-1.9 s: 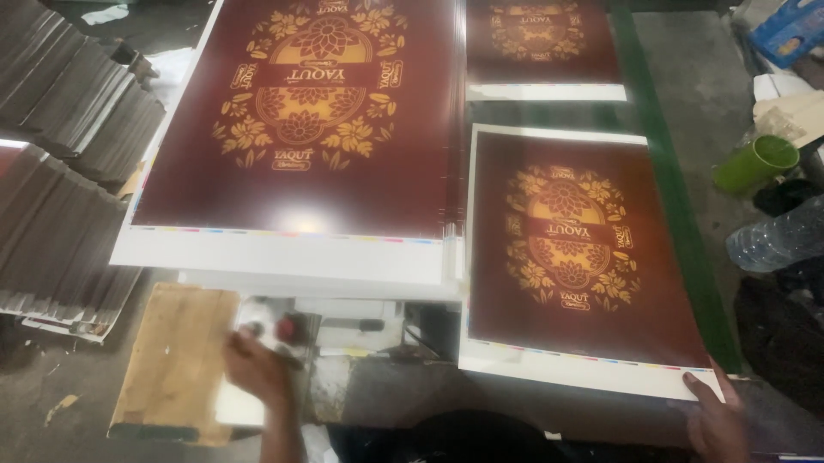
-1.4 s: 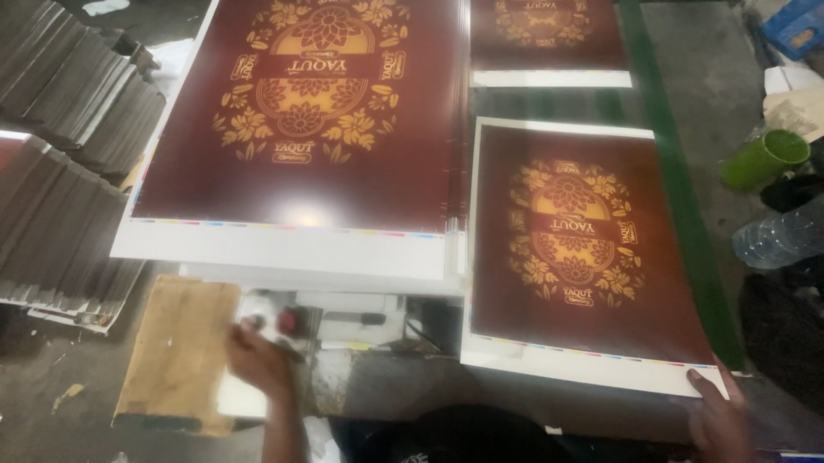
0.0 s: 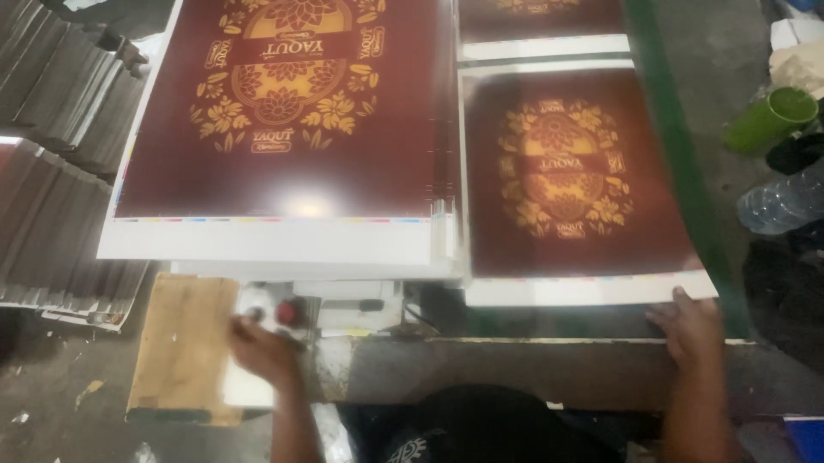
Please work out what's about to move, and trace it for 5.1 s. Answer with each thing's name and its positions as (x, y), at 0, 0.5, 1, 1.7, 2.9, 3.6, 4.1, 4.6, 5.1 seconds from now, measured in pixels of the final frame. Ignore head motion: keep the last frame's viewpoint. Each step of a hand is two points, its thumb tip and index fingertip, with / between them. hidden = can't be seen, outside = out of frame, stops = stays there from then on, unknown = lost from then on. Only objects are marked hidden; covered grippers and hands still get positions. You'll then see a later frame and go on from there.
maroon and gold printed sheet: (564, 172) (563, 161) (562, 160) (560, 157) (556, 142) (554, 137) (553, 131) (551, 126) (551, 120)
left hand: (243, 320)/(247, 314) (240, 318)/(246, 316) (256, 315)/(248, 324) (256, 318)/(237, 324) (252, 321)/(241, 326) (252, 320)/(232, 324) (253, 320)/(237, 326) (252, 323)/(245, 329) (250, 321)/(246, 330)
right hand: (677, 292)/(680, 281) (665, 275)/(669, 269) (667, 277)/(669, 273) (669, 278)/(672, 275) (660, 260)/(670, 253) (658, 253)/(668, 249) (655, 245)/(669, 241) (654, 240)/(678, 238) (651, 234)/(676, 229)

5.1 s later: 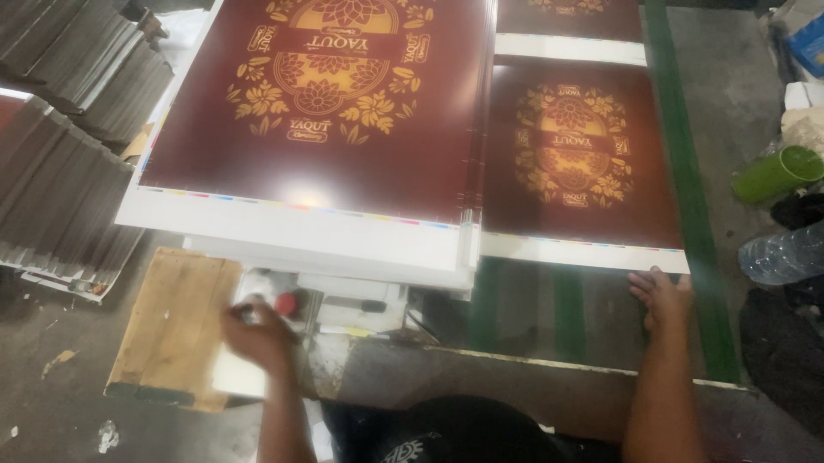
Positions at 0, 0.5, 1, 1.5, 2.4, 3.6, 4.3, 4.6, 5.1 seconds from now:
maroon and gold printed sheet: (573, 147) (573, 142) (574, 137) (573, 133) (573, 126) (571, 119) (571, 112) (571, 109) (574, 105)
right hand: (658, 269)/(682, 267) (656, 262)/(685, 261) (656, 258)/(681, 255) (653, 254)/(685, 254) (652, 247)/(682, 243) (647, 237)/(683, 235) (638, 231)/(673, 222) (653, 232)/(680, 220) (652, 229)/(679, 218)

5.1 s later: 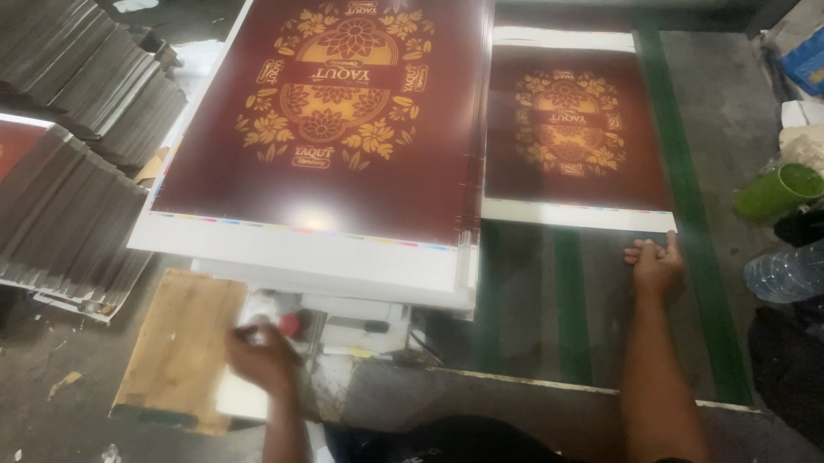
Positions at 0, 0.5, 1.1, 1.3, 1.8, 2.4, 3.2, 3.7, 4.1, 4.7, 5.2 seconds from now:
right hand: (651, 243)/(677, 231) (651, 242)/(674, 229) (644, 244)/(656, 231) (644, 244)/(656, 231) (644, 244)/(653, 231) stops

